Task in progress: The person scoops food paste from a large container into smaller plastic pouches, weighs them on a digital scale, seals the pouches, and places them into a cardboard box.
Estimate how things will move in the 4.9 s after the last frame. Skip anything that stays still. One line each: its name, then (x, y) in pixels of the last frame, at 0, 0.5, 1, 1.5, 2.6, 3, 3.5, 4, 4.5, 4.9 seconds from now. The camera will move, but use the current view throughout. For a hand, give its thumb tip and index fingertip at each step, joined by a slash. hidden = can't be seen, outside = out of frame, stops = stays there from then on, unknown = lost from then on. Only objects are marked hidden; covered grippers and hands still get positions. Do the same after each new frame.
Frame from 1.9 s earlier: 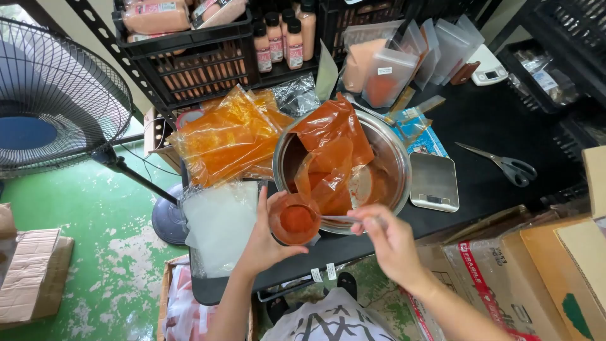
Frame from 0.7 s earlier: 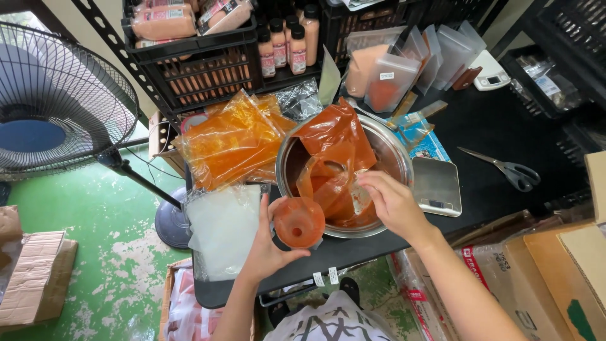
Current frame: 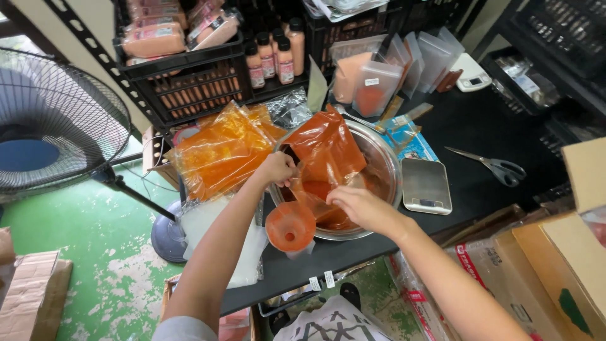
metal spoon: (348, 178) (349, 181) (350, 184) (369, 178) (318, 230) (323, 230) (338, 200) (348, 180) (367, 176) (371, 169)
left hand: (293, 172)/(296, 173) (313, 178)/(310, 186) (308, 176)/(303, 184) (285, 167)/(284, 180) (300, 253)/(272, 195) (300, 251)/(272, 196) (298, 254)/(265, 198) stops
right hand: (336, 202)/(327, 203) (345, 186)/(343, 185) (370, 176)/(362, 174) (403, 174)/(395, 169) (344, 253)/(334, 248) (351, 245)/(340, 239) (330, 182)/(330, 183) (375, 174)/(368, 172) (397, 172)/(390, 170) (411, 165)/(405, 164)

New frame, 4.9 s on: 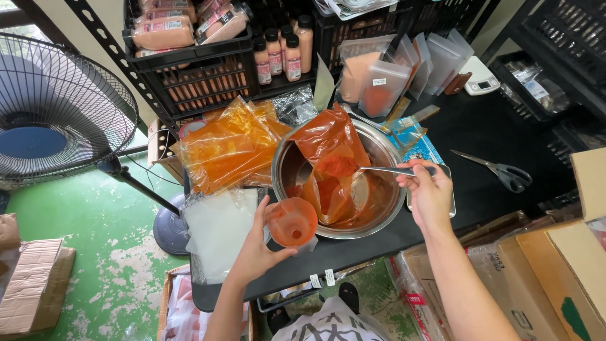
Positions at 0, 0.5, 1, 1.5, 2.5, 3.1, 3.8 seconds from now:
orange-stained plastic funnel: (293, 223) (293, 225) (296, 224) (295, 225) (444, 205) (456, 153) (470, 161)
metal spoon: (375, 169) (354, 202) (343, 213) (321, 233) (501, 207) (571, 164) (548, 174)
frosted zip pouch: (307, 246) (302, 248) (307, 248) (305, 249) (402, 230) (437, 179) (442, 186)
left hand: (299, 250)/(269, 195) (291, 220)/(284, 210) (301, 256)/(272, 200) (303, 251)/(272, 202) (399, 206)/(402, 202) (424, 158)/(426, 157) (432, 167)/(434, 166)
right hand: (416, 166)/(409, 165) (388, 189)/(381, 184) (372, 207)/(359, 207) (341, 254)/(331, 248) (527, 202)/(512, 196) outside/(602, 188) (582, 189)/(568, 185)

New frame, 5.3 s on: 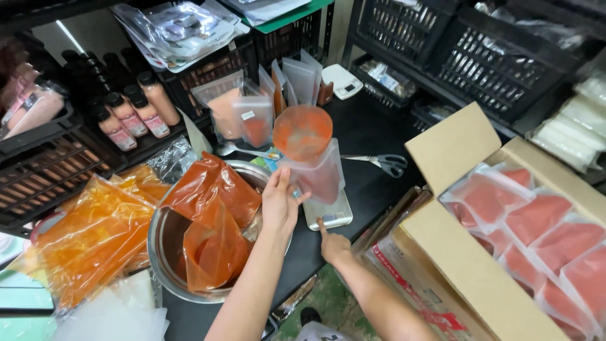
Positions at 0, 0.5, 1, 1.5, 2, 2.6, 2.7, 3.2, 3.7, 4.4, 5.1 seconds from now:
orange-stained plastic funnel: (302, 134) (309, 138) (309, 139) (342, 147) (337, 156) (337, 156) (337, 156) (337, 156) (337, 156) (337, 156) (333, 153)
metal spoon: hidden hidden hidden hidden hidden hidden hidden hidden hidden (263, 238) (385, 156)
frosted zip pouch: (317, 175) (315, 182) (313, 185) (327, 183) stops
left hand: (287, 168)/(289, 167) (288, 175)/(291, 172) (286, 173)/(288, 170) (313, 168)/(315, 168) (306, 176)/(298, 164) (117, 253)/(142, 263) (120, 264)/(144, 274) (160, 264)/(166, 269) (187, 256)/(190, 267) (194, 253)/(186, 247) (333, 170)/(328, 169)
right hand: (327, 246)/(319, 220) (322, 248)/(320, 221) (342, 263)/(351, 240) (371, 270)/(377, 250) (342, 255)/(332, 242) (211, 224)/(217, 219) (224, 212)/(225, 212) (210, 242)/(216, 236) (219, 236)/(217, 239) (297, 229)/(289, 229) (432, 160)/(426, 156)

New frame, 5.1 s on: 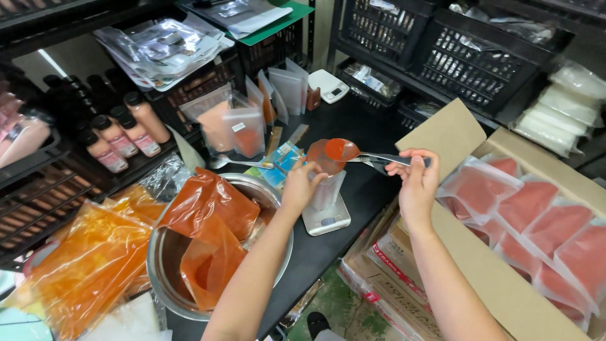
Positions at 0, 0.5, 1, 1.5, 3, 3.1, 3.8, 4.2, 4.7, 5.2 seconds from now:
orange-stained plastic funnel: (325, 157) (328, 150) (329, 150) (330, 149) (175, 251) (181, 258) (183, 267) stops
metal spoon: (377, 156) (366, 152) (367, 152) (368, 152) (241, 256) (245, 262) hidden hidden hidden hidden
frosted zip pouch: (326, 190) (326, 190) (326, 190) (326, 190) (326, 190) (326, 190) (324, 199) (320, 222) (304, 227) (374, 206)
left hand: (327, 174)/(322, 173) (327, 166)/(321, 167) (327, 167)/(323, 167) (328, 166)/(325, 167) (185, 272)/(177, 260) (172, 271)/(160, 254) (305, 199)/(292, 175) (320, 191)/(327, 190) (294, 193)/(304, 194) (356, 169)/(360, 166)
right hand: (422, 157)/(416, 153) (403, 148)/(395, 146) (410, 148)/(404, 144) (408, 148)/(403, 145) (244, 242)/(245, 232) (274, 199)/(275, 185) (318, 178)/(323, 182) (321, 187)/(319, 188) (329, 206)/(329, 207) (394, 219)/(407, 200)

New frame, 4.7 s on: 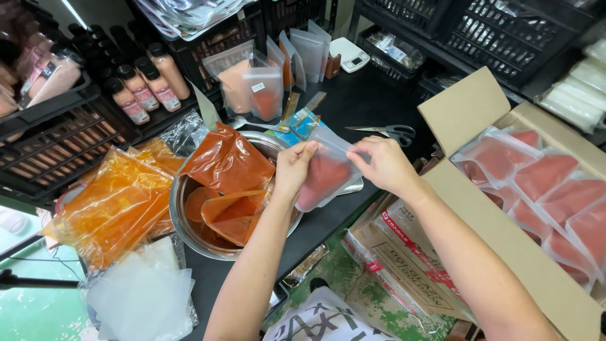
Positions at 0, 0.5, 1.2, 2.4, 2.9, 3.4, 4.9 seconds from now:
frosted zip pouch: (325, 172) (395, 157) (522, 186) (537, 165) (535, 181) hidden hidden
left hand: (317, 141)/(326, 142) (378, 122)/(383, 119) (475, 201)/(486, 185) (518, 170)/(514, 161) (495, 192)/(483, 174) (318, 187)/(309, 169) (180, 292)/(181, 289)
right hand: (350, 155)/(349, 156) (413, 171)/(427, 155) (506, 181)/(522, 177) (505, 174)/(523, 162) (469, 189)/(491, 176) (314, 162)/(305, 149) (173, 294)/(173, 304)

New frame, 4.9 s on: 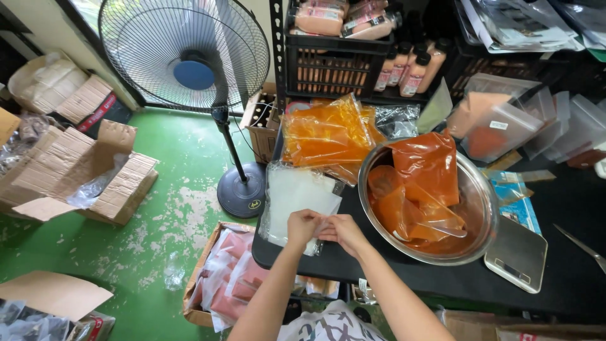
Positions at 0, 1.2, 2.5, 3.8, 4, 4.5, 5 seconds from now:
orange-stained plastic funnel: (383, 181) hidden hidden (386, 166) (383, 160) (370, 168) (371, 173)
metal spoon: (445, 228) (445, 228) (445, 228) (445, 228) (445, 228) (432, 225) hidden
frosted zip pouch: hidden (349, 170) (363, 185) (335, 187) (349, 183) (359, 189) (360, 195)
left hand: (322, 219)/(323, 218) (316, 161)/(309, 151) (317, 168)/(324, 172) (342, 207)/(329, 160) (357, 207)/(338, 155) (377, 204)/(343, 157) (379, 210)/(344, 161)
right hand: (325, 217)/(318, 223) (367, 185)/(369, 167) (389, 199)/(392, 177) (382, 201)/(381, 184) (386, 205)/(379, 184) (445, 227)/(443, 220) (432, 200)/(429, 196)

